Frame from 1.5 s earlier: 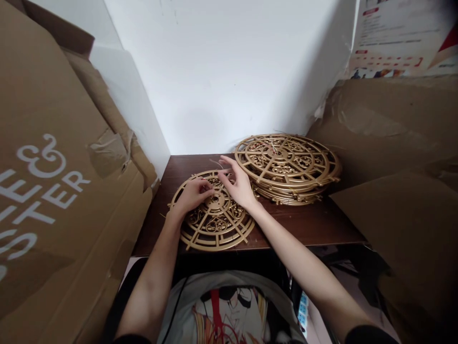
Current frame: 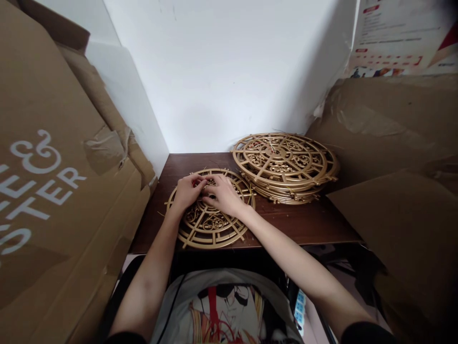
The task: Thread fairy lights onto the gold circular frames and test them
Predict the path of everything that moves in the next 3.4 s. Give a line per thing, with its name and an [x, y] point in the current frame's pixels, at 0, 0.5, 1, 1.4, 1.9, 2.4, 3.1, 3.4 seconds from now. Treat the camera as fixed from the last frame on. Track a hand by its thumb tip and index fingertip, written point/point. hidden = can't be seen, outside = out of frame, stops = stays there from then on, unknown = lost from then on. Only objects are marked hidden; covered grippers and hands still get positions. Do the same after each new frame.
thin gold wire: hidden hidden hidden [213, 188] [219, 164] [222, 169] [209, 176] [210, 180]
right hand: [204, 199]/[202, 195] [204, 204]/[204, 202] [208, 201]/[211, 200] [210, 192]/[215, 192] [214, 178]/[216, 180] [214, 178]/[216, 178] [211, 179]/[209, 183] [209, 187]/[208, 192]

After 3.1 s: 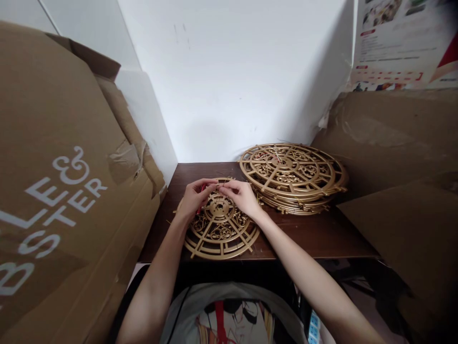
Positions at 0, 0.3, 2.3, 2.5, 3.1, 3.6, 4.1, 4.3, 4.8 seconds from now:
thin gold wire: [218, 185] [218, 190] hidden hidden hidden hidden [211, 178] [212, 185] [216, 188]
left hand: [217, 186]/[217, 184] [220, 189]/[219, 187] [205, 181]/[204, 185] [209, 180]/[207, 185] [210, 181]/[207, 184] [212, 182]/[210, 184] [209, 181]/[208, 182] [213, 184]/[212, 184] [216, 188]/[216, 188]
right hand: [219, 189]/[217, 192] [217, 196]/[215, 201] unknown

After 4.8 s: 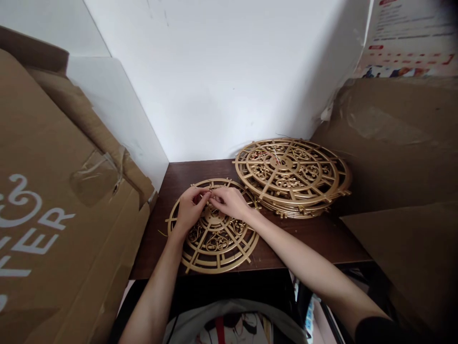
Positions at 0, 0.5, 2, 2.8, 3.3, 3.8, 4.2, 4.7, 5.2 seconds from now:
small red tool: [198, 198] [194, 197] [195, 199] [193, 196] [187, 197] [188, 196] stops
thin gold wire: [210, 194] [210, 191] hidden hidden [201, 189] [207, 189] stops
left hand: [210, 194]/[211, 193] [209, 193]/[210, 191] [209, 192]/[209, 194] [209, 191]/[208, 193] [202, 188]/[204, 190] [203, 188]/[204, 189] [204, 189]/[204, 189] stops
right hand: [211, 200]/[215, 205] [212, 192]/[210, 192] unknown

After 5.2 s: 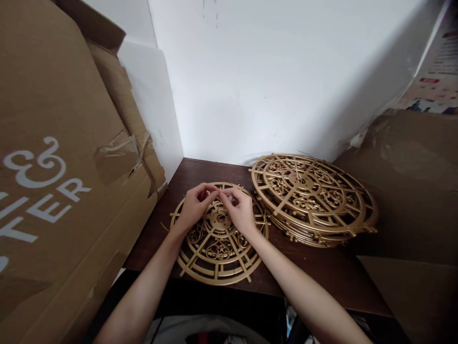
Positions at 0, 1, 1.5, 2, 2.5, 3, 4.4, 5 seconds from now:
thin gold wire: [219, 191] [220, 192] [223, 194] [222, 193] [222, 190] [226, 185] [218, 193] [220, 193]
right hand: [221, 195]/[218, 195] [221, 194]/[217, 195] [229, 192]/[222, 190] [228, 193]/[220, 188] [224, 192]/[222, 187] [227, 189]/[226, 189] [219, 196]/[215, 199] [222, 197]/[218, 200]

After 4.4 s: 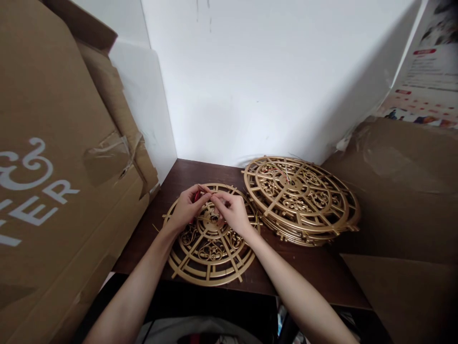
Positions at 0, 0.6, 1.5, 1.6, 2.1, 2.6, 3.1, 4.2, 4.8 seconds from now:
left hand: [213, 195]/[210, 195] [213, 194]/[210, 195] [214, 195]/[210, 197] [213, 195]/[209, 197] [206, 189]/[202, 191] [209, 192]/[208, 193] stops

